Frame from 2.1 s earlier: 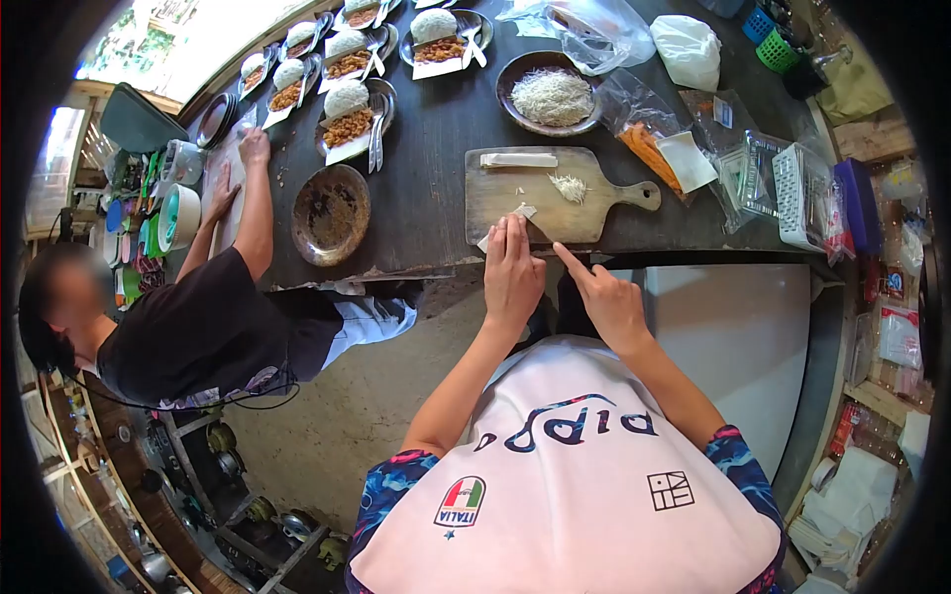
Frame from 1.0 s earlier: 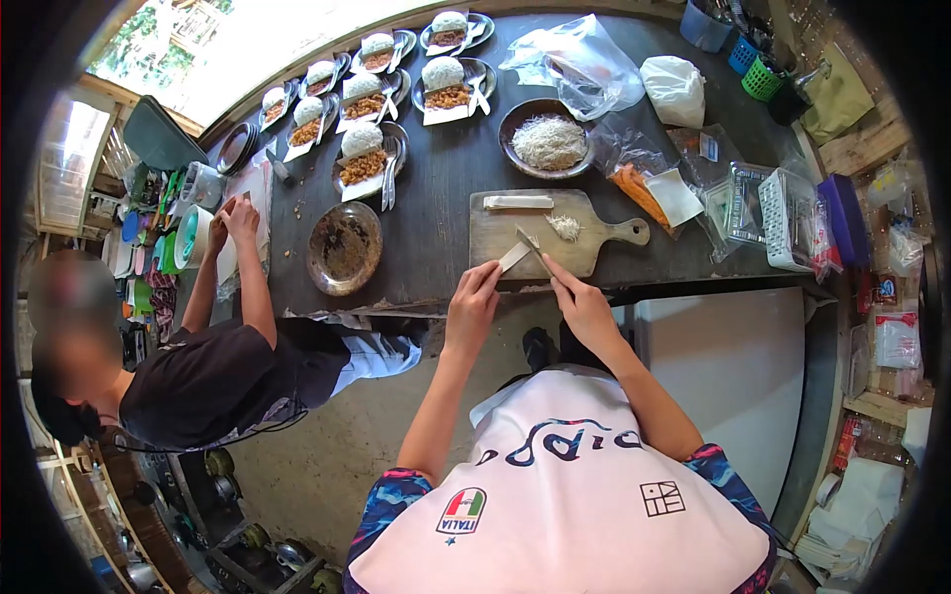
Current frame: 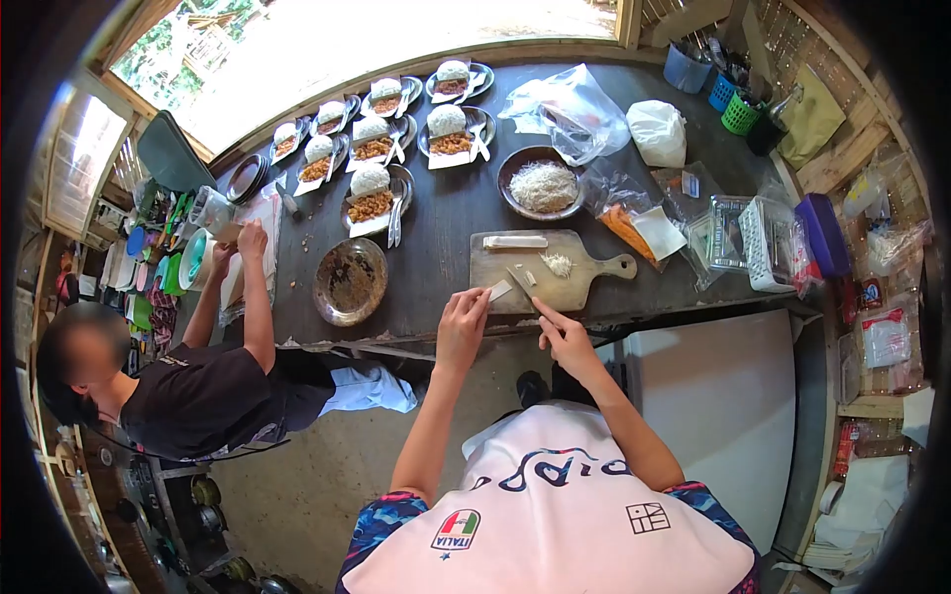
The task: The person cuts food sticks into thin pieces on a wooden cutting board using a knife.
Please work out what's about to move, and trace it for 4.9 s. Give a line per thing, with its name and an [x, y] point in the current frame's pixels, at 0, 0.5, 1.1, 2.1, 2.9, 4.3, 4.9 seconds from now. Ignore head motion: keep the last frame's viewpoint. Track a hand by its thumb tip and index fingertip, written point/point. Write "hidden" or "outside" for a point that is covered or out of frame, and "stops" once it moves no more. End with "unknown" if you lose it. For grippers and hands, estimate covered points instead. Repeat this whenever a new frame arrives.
small kitchen knife: [525, 290] [525, 291] [537, 302] [559, 298] [549, 306] stops
flat white food stick: [495, 293] [496, 298] [505, 288] [524, 285] [514, 294] stops
left hand: [490, 309]/[490, 292] [483, 320]/[488, 303] [503, 303]/[505, 288] [510, 301]/[516, 286] [515, 310]/[525, 290] [525, 326]/[523, 291] [528, 327]/[524, 291]
right hand: [540, 321]/[535, 298] [539, 313]/[533, 294] [551, 323]/[557, 312] [566, 320]/[577, 315] [567, 325]/[580, 340] [564, 330]/[569, 345] [559, 327]/[563, 340]

